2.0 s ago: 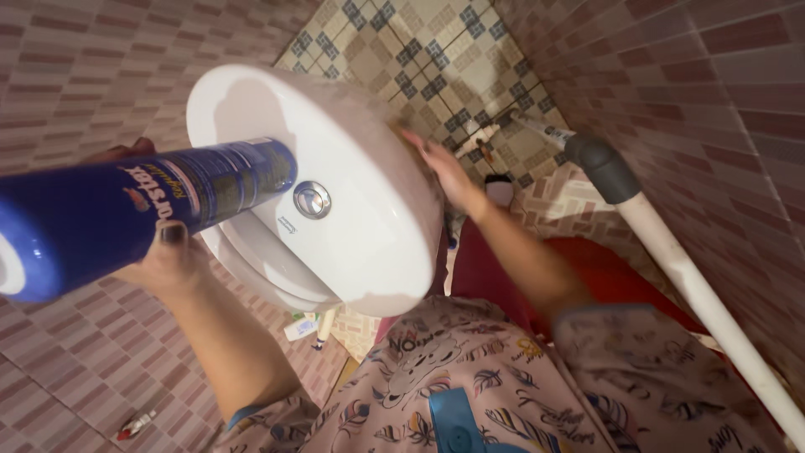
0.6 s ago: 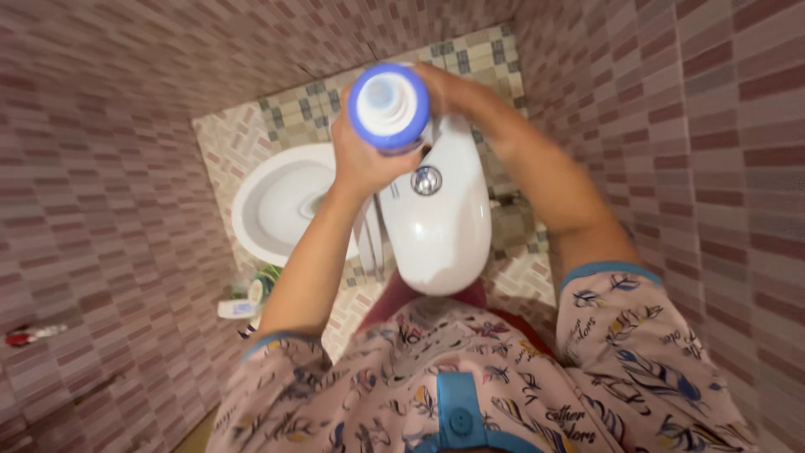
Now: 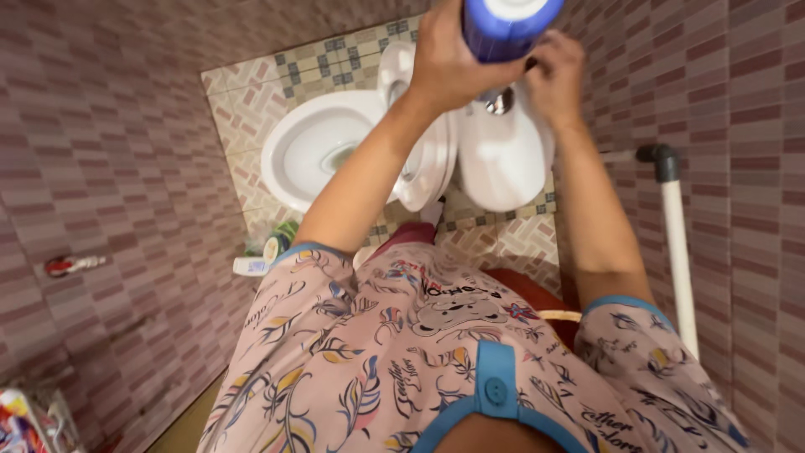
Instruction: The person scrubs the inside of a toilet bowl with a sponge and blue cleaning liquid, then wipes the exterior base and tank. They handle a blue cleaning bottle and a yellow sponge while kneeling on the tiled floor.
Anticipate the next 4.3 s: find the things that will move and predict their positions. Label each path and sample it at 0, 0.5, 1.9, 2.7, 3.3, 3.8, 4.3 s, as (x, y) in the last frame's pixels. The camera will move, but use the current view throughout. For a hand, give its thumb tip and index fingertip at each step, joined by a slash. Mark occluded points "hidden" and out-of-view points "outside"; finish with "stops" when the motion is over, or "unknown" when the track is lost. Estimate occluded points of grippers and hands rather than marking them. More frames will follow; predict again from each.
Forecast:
blue cleaner bottle: (503, 31) (385, 130) (325, 191) (228, 151) (214, 158) (226, 167) (210, 174)
yellow and green sponge: hidden (452, 99) (337, 146) (300, 154) (249, 162) (247, 134) (234, 156)
left hand: (521, 59)/outside (392, 148)/(370, 102) (325, 210)/(297, 185) (227, 157)/(194, 143) (218, 170)/(184, 159) (228, 179)/(198, 166) (218, 184)/(178, 178)
right hand: (537, 56)/(536, 48) (474, 63)/(452, 61) (349, 134)/(333, 139) (293, 154)/(299, 159) (242, 164)/(257, 161) (232, 124)/(239, 127) (222, 148)/(227, 152)

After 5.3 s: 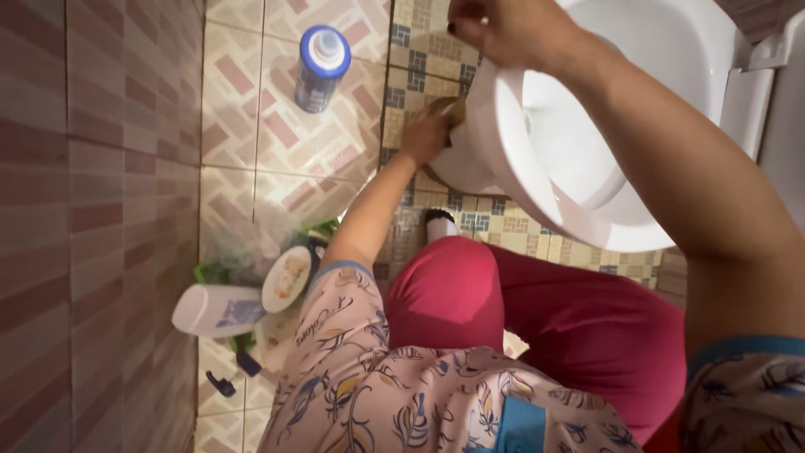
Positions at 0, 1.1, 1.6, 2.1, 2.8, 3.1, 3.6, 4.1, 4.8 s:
blue cleaner bottle: (320, 72) (320, 72) (320, 72) (320, 72) (320, 72) outside (306, 21) (456, 36) outside
yellow and green sponge: (449, 113) (452, 126) (436, 105) (492, 20) (496, 24) (608, 150) (694, 130) (707, 107) (724, 88)
left hand: (442, 128)/(449, 114) (452, 124)/(459, 109) (435, 82)/(428, 52) (481, 21)/(488, 9) (376, 11)/outside (357, 19)/outside (326, 11)/outside (470, 34)/outside outside
right hand: (457, 25)/(450, 14) (454, 39)/(451, 30) (499, 40)/(488, 32) (543, 59)/(538, 38) (509, 23)/outside (621, 144)/(616, 116) (691, 144)/(684, 112) (701, 117)/(717, 96) (739, 104)/(756, 78)

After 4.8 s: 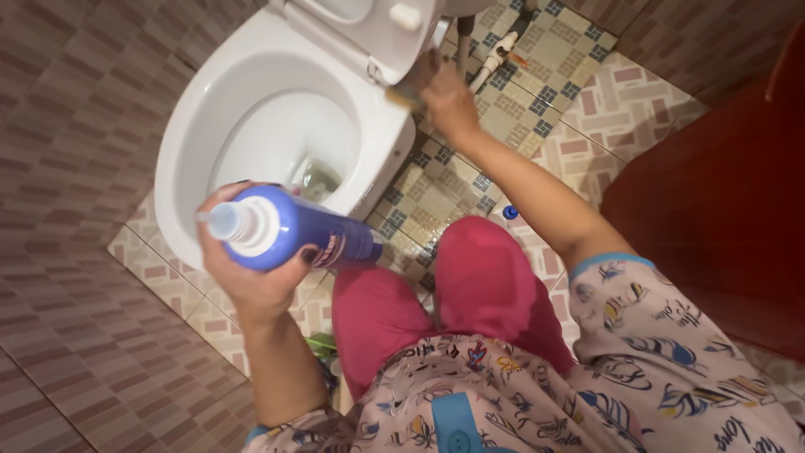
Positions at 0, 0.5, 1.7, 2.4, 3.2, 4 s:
blue cleaner bottle: (299, 234) (332, 189) (146, 177) (134, 171) (126, 183) (137, 182)
yellow and green sponge: (406, 97) (458, 37) outside outside outside outside
left hand: (310, 244)/(245, 191) (343, 192)/(282, 142) (155, 148)/(63, 142) (156, 143)/(57, 141) (151, 158)/(54, 157) (157, 143)/(58, 147)
right hand: (436, 81)/(413, 69) (473, 42)/(463, 29) (365, 1)/outside outside outside outside

